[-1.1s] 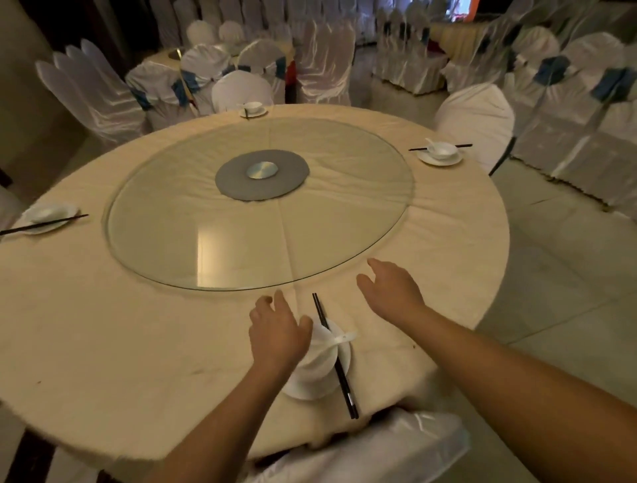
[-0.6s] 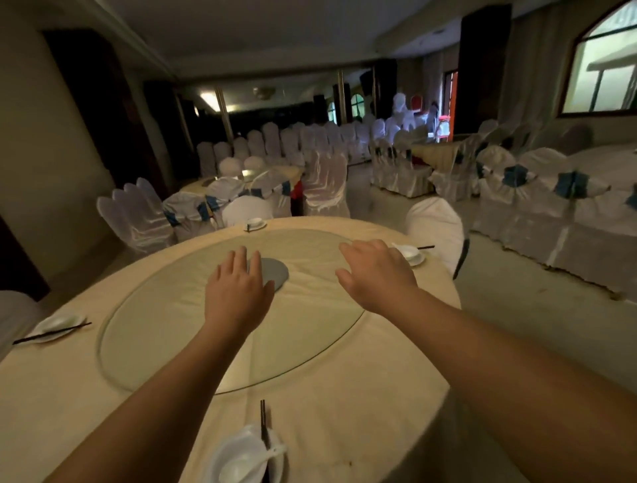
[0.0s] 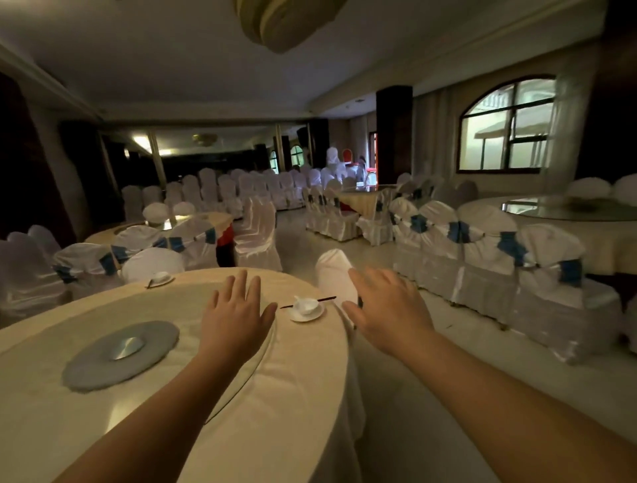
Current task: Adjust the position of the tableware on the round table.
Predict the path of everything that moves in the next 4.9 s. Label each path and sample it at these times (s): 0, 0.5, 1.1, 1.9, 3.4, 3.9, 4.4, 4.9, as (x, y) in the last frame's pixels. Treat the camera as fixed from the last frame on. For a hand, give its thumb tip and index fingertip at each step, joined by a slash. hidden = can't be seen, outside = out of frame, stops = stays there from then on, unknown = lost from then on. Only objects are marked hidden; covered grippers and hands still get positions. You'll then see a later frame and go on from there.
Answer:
left hand: (276, 301)/(256, 272) (369, 265)/(353, 252) (395, 238)/(379, 230) (331, 242)/(317, 239) (309, 314)/(308, 329) unknown
right hand: (343, 297)/(349, 264) (413, 244)/(418, 226) (441, 206)/(442, 191) (354, 220)/(348, 210) (307, 283)/(307, 284) unknown

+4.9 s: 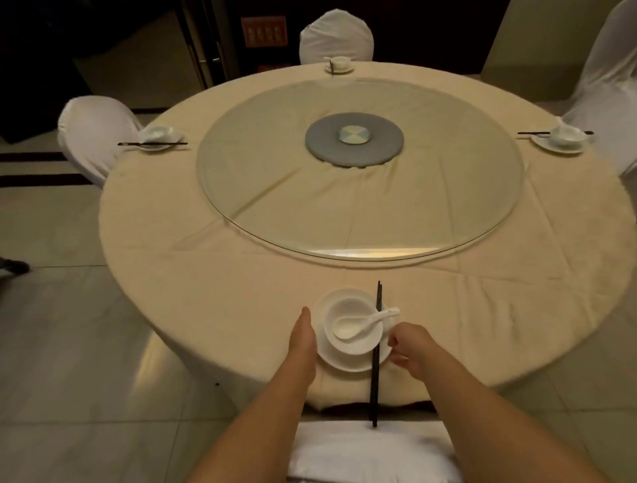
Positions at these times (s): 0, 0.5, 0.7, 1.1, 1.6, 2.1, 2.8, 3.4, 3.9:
left hand: (307, 309)/(316, 319) (328, 331)/(306, 320) (329, 334)/(316, 321) (326, 330)/(307, 319) (323, 328)/(305, 318) (325, 327)/(306, 317) (326, 326)/(307, 319) (372, 400)/(391, 403) (377, 403)/(394, 394)
right hand: (394, 345)/(389, 340) (401, 335)/(409, 313) (397, 328)/(404, 298) (398, 326)/(400, 312) (409, 332)/(411, 339) (368, 381)/(381, 393) (376, 376)/(383, 380) (390, 385)/(378, 391) (380, 387)/(372, 391)

